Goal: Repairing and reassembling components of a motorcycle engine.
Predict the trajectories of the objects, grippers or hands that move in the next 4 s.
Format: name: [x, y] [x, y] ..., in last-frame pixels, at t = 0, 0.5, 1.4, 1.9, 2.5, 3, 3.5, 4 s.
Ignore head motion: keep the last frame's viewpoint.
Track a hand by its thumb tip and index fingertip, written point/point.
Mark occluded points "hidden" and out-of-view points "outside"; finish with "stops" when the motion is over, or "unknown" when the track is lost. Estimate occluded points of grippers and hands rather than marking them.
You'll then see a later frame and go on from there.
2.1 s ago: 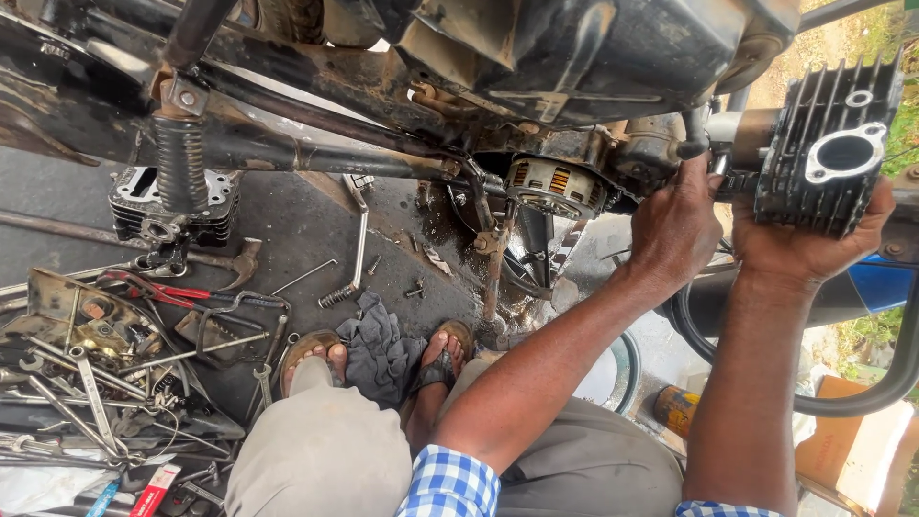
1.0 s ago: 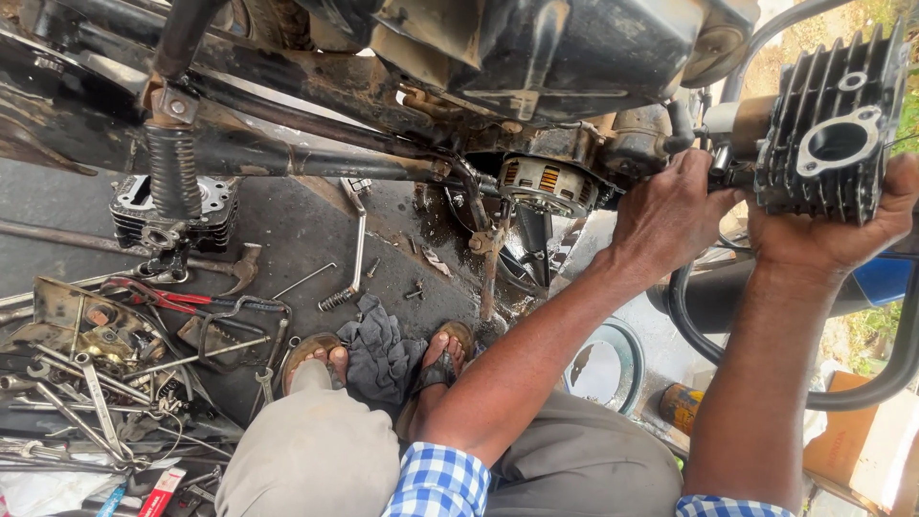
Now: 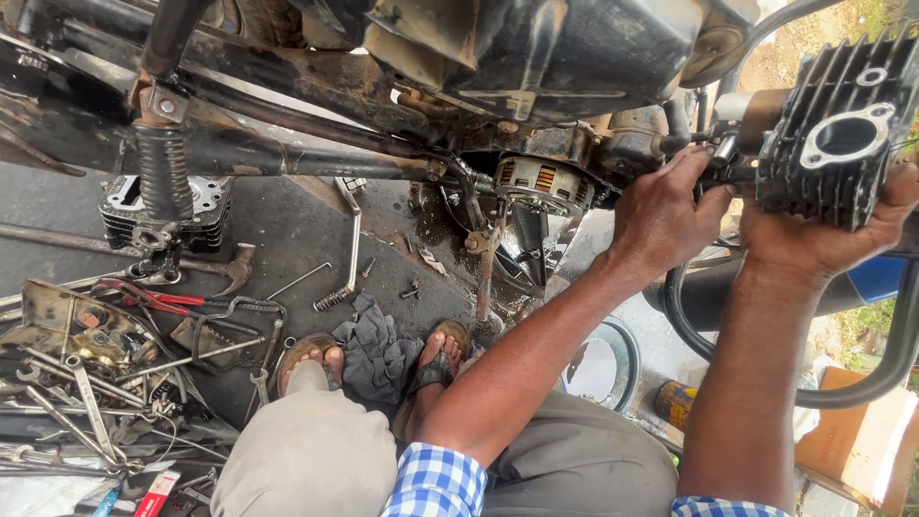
black finned engine cylinder block: [833, 132] [840, 136] [847, 141] [858, 150] [857, 174] [860, 182] [861, 187] [876, 209]
left hand: [724, 187]/[709, 158] [727, 191]/[715, 161] [725, 189]/[729, 155] [704, 228]/[700, 212] [716, 202]/[718, 194] [710, 202]/[729, 171] [722, 200]/[730, 175] [716, 191]/[728, 185]
right hand: [907, 180]/[853, 124] [911, 184]/[863, 141] outside/[866, 130] outside/[877, 146] outside/[884, 169] outside/[878, 177] outside/[887, 168] outside/[897, 193]

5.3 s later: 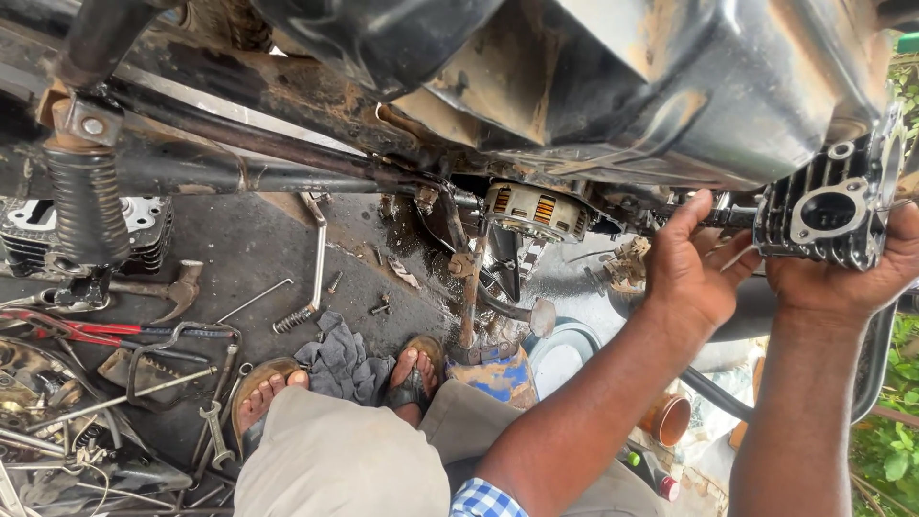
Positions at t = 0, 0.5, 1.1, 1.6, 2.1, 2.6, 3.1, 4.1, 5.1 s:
left hand: [706, 197]/[701, 217] [711, 210]/[716, 209] [721, 220]/[721, 229] [729, 227]/[735, 232] [718, 217]/[738, 215] [717, 214]/[726, 219] [717, 219]/[731, 222] [735, 210]/[732, 206] [732, 209]/[731, 202]
right hand: [905, 207]/[849, 179] [911, 185]/[859, 174] outside/[848, 168] [911, 181]/[854, 165] [893, 176]/[846, 171] [882, 174]/[834, 177] [869, 180]/[834, 190] unknown

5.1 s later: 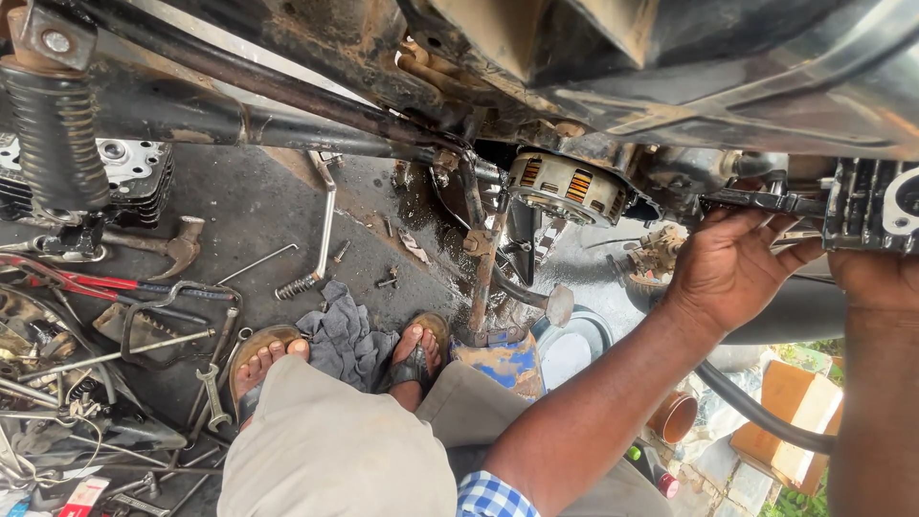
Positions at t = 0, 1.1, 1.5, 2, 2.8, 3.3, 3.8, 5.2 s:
black finned engine cylinder block: [876, 204] [862, 186] [863, 189] [868, 180] [890, 178] [873, 172] [863, 167] [866, 162]
left hand: [761, 213]/[761, 207] [738, 210]/[753, 189] [748, 220]/[751, 192] [762, 217]/[753, 201] [776, 202]/[766, 170] [774, 204]/[761, 172] [769, 200]/[753, 167] [773, 198]/[762, 167]
right hand: outside/[897, 168] outside/[891, 168] outside/[898, 160] outside/[905, 163] outside/[903, 162] outside/[897, 151] outside/[881, 163] [916, 179]/[861, 168]

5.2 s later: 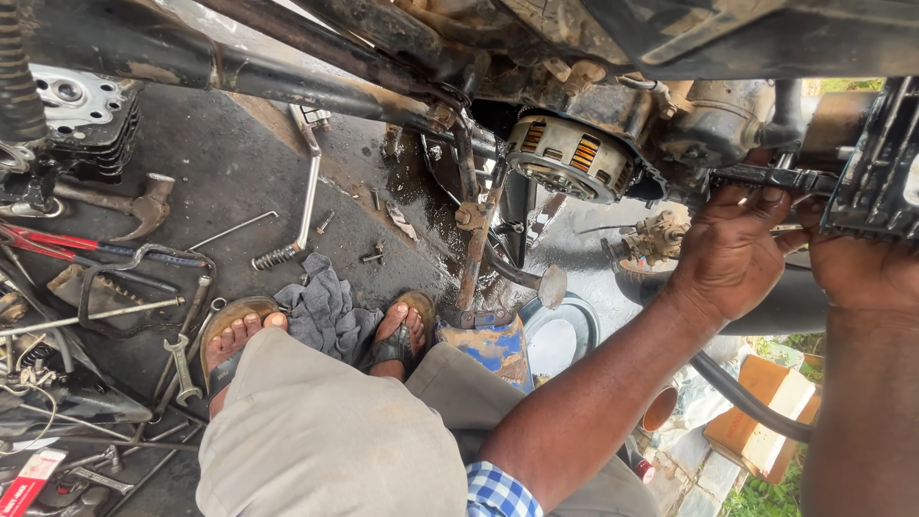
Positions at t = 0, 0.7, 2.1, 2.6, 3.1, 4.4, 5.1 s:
black finned engine cylinder block: [877, 164] [877, 163] [898, 120] outside outside hidden hidden
left hand: [779, 199]/[769, 166] [773, 198]/[759, 165] [776, 164]/[761, 138] [785, 148]/[766, 123] [807, 133]/[795, 144] [793, 136]/[783, 103] [793, 136]/[785, 103]
right hand: outside/[872, 170] outside/[858, 163] [903, 194]/[901, 179] unknown

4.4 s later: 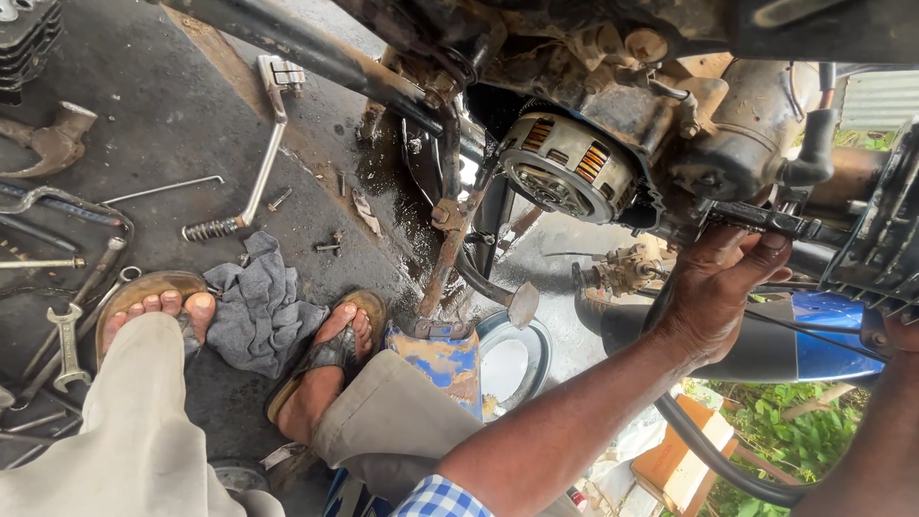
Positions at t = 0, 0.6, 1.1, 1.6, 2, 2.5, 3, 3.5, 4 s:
black finned engine cylinder block: hidden hidden hidden [877, 243] [867, 226] [858, 227] [847, 242] [841, 241] [842, 237]
left hand: [784, 243]/[774, 210] [785, 244]/[776, 211] [779, 256]/[762, 237] [771, 248]/[761, 223] [766, 243]/[752, 214] [759, 243]/[750, 203] [760, 267]/[746, 224] [761, 270]/[742, 224] [755, 267]/[736, 223]

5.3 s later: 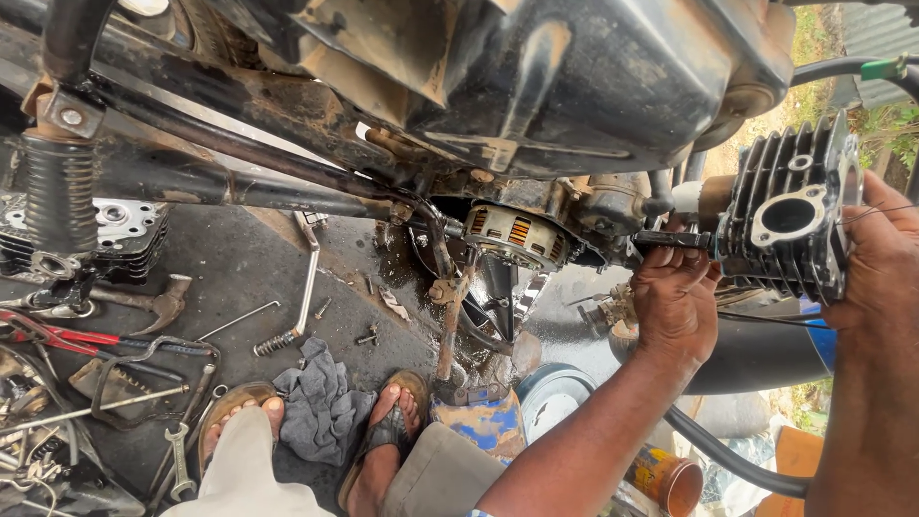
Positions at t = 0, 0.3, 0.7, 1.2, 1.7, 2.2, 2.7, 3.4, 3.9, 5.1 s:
black finned engine cylinder block: [790, 211] [787, 213] [788, 202] [778, 206] [787, 198] [778, 195] [788, 199] [786, 201] [777, 198] hidden
left hand: [706, 256]/[682, 227] [707, 257]/[683, 226] [710, 247]/[686, 220] [709, 250]/[687, 237] [702, 237]/[687, 226] [695, 228]/[678, 230] [699, 226]/[682, 239] [695, 228]/[678, 240] [689, 248]/[675, 239] [697, 253]/[694, 215]
right hand: [834, 213]/[817, 165] [831, 215]/[816, 168] [837, 200]/[822, 173] [832, 207]/[824, 169] [835, 198]/[829, 153] [826, 204]/[823, 157] [835, 203]/[826, 161] [831, 211]/[830, 162] [821, 206]/[836, 152] unknown

